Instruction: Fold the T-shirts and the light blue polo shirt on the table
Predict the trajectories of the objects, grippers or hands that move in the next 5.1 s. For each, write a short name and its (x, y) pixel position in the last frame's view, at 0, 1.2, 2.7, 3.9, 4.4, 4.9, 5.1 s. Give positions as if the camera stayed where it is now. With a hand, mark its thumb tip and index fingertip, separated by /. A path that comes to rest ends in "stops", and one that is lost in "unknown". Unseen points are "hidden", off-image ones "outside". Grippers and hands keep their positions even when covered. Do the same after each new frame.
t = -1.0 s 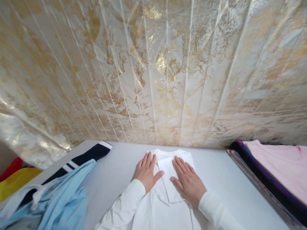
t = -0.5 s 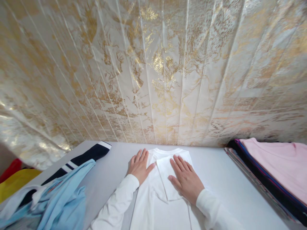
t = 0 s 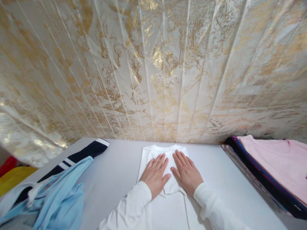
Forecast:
left hand: (171, 175)/(169, 160) (188, 190)/(185, 170) (173, 194)/(177, 172) (162, 222)/(170, 195) outside outside outside
right hand: (172, 168)/(173, 155) (180, 160)/(175, 152) (181, 169)/(177, 156) unknown

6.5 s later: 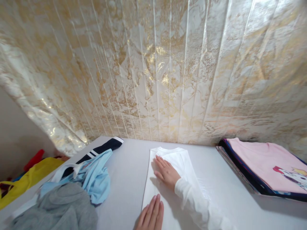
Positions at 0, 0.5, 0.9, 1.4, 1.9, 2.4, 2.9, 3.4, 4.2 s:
left hand: (160, 222)/(165, 204) (180, 172)/(176, 158) (191, 173)/(188, 162) (192, 176)/(189, 163) (193, 178)/(188, 164) (191, 182)/(186, 165) (159, 153)/(158, 145) (158, 146)/(156, 147) (171, 171)/(174, 160)
right hand: (156, 173)/(155, 160) (177, 159)/(175, 151) (181, 148)/(182, 150) (183, 150)/(182, 149) (178, 146)/(174, 145) (154, 147)/(154, 145) (183, 159)/(178, 154) (173, 177)/(170, 160) (181, 163)/(181, 152)

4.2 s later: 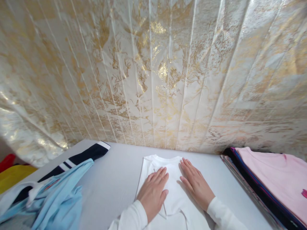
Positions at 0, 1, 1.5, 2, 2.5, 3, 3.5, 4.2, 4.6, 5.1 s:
white T-shirt with pink print: (172, 199) (172, 199) (172, 199) (173, 219) (169, 189) (170, 187) (169, 183) (168, 187) stops
left hand: (167, 191)/(171, 175) outside unknown
right hand: (180, 179)/(180, 163) outside unknown

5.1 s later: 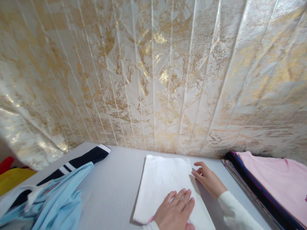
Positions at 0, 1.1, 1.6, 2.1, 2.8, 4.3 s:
left hand: (196, 229)/(195, 200) (160, 174)/(155, 160) (169, 185)/(167, 168) (169, 194)/(171, 177) (131, 198)/(144, 177) (164, 216)/(168, 205)
right hand: (195, 172)/(193, 168) (175, 191)/(178, 173) (176, 174)/(175, 161) (180, 200)/(177, 178) (174, 225)/(174, 194) (185, 174)/(189, 163)

